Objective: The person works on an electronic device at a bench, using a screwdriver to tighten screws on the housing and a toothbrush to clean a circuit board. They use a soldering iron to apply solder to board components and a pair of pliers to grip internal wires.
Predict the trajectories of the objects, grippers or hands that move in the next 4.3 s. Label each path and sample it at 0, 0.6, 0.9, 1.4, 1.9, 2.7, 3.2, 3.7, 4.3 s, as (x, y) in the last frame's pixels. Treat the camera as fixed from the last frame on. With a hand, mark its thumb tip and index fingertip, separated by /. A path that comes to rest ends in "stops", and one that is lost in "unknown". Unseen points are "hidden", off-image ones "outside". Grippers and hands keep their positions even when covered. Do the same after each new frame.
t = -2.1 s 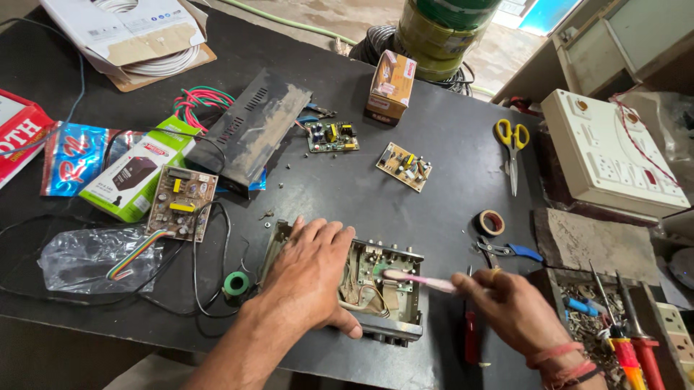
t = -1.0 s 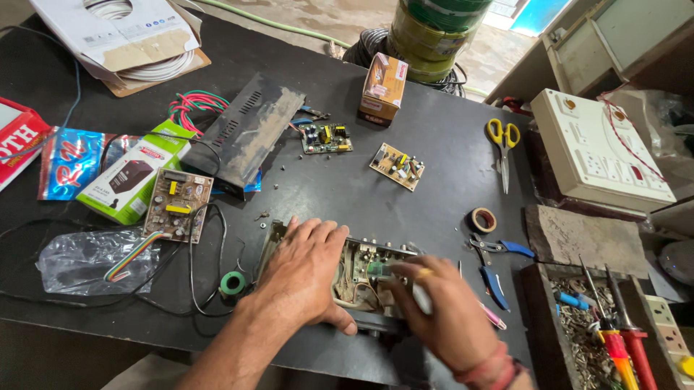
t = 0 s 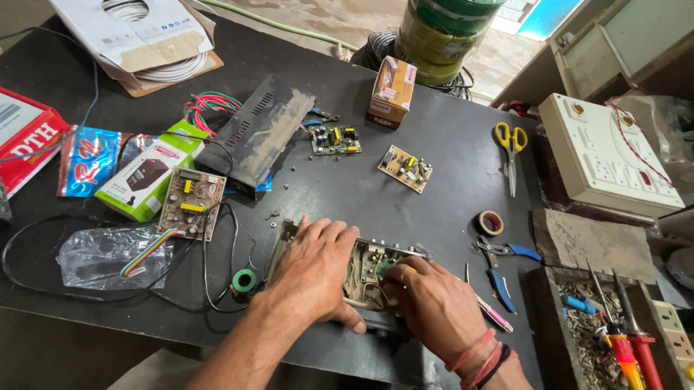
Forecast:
open metal set-top box chassis: (356, 282) (357, 281) (355, 282) (355, 277) (367, 272) (342, 271) (344, 268) (344, 266) (337, 249)
red-handled screwdriver: (467, 273) (467, 273) (467, 273) (467, 273) (467, 273) (488, 319) (509, 298) (459, 272) (463, 281)
left hand: (358, 333)/(353, 225) (359, 332)/(352, 226) (356, 334)/(353, 228) (355, 334)/(352, 225) (402, 312)/(398, 233) (387, 319)/(391, 306) (408, 351)/(405, 294) (362, 349)/(368, 324) (389, 327)/(349, 263)
right hand: (399, 296)/(390, 277) (400, 291)/(390, 278) (402, 290)/(399, 285) (388, 323)/(391, 299) (382, 337)/(393, 306) (470, 304)/(494, 305) (503, 287)/(495, 298) (412, 280)/(432, 278) (415, 265)/(420, 290)

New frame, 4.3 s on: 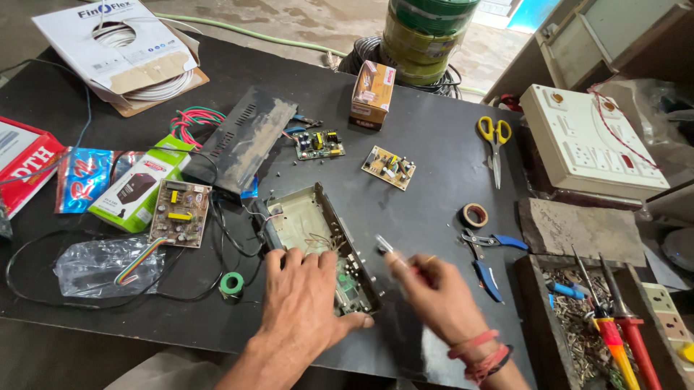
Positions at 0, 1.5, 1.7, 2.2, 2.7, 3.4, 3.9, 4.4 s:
open metal set-top box chassis: (318, 251) (346, 235) (349, 233) stops
red-handled screwdriver: (413, 270) (475, 222) (429, 191) (388, 190) (379, 190) (370, 185) (374, 191) (361, 191)
left hand: (371, 323)/(330, 264) (406, 325)/(344, 223) (398, 318)/(343, 230) (387, 316)/(341, 239) (389, 317)/(337, 222) stops
right hand: (394, 261)/(403, 286) (476, 221)/(515, 188) (433, 203)/(469, 147) (402, 206)/(433, 149) (388, 211)/(419, 149) (393, 221)/(398, 155) (409, 205)/(414, 150) (403, 204)/(406, 157)

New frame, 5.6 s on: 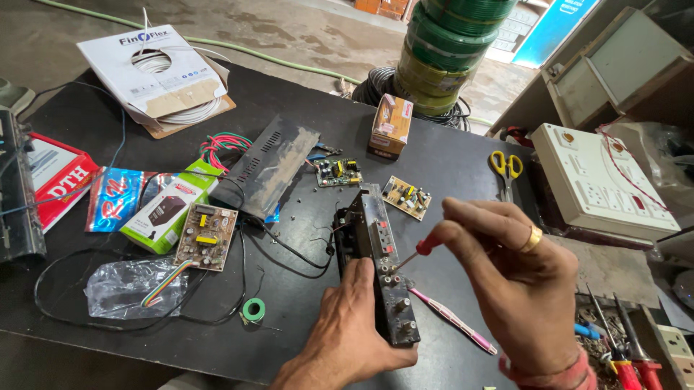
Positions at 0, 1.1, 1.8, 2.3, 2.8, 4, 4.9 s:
right hand: (447, 238)/(445, 209) (451, 238)/(448, 207) (455, 238)/(446, 201) (461, 232)/(452, 200) (459, 228)/(453, 200) (444, 229)/(455, 194) (451, 231)/(452, 190)

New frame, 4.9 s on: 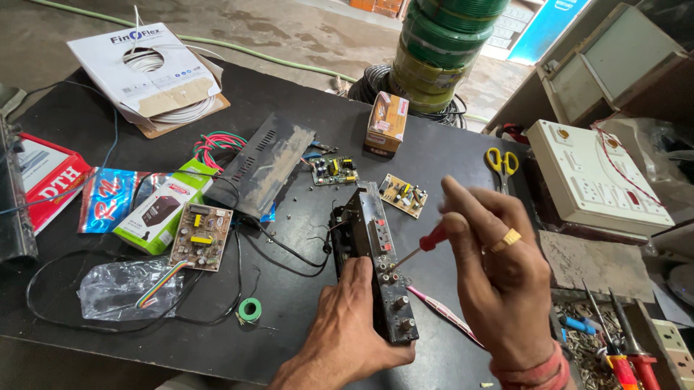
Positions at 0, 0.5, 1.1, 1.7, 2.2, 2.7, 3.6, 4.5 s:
red-handled screwdriver: (429, 242) (433, 243) (425, 243) (424, 247) (423, 244) (421, 241) (425, 241) (447, 298)
left hand: (408, 352)/(359, 246) (407, 352)/(360, 252) (407, 355)/(358, 251) (410, 355)/(359, 249) (410, 353)/(359, 248) (410, 353)/(359, 246) (410, 350)/(370, 255) (434, 366)/(387, 256)
right hand: (445, 228)/(446, 187) (449, 225)/(448, 181) (436, 232)/(440, 186) (432, 233)/(441, 189) (432, 234)/(438, 186) (431, 236)/(436, 191) (431, 241)/(437, 190) (418, 305)/(428, 277)

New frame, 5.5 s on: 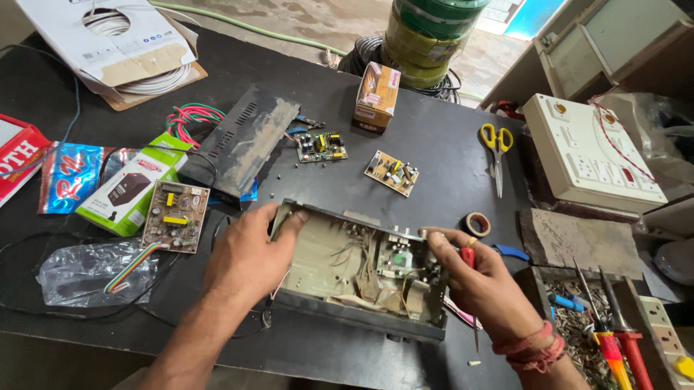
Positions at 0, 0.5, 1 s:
open metal set-top box chassis: (358, 271) (345, 286) (342, 284)
red-handled screwdriver: (470, 271) (441, 266) (450, 272)
left hand: (301, 217)/(275, 206) (289, 240)/(272, 225) (287, 244)/(271, 238)
right hand: (437, 242)/(421, 244) (409, 255)/(413, 259) (428, 278)/(438, 252)

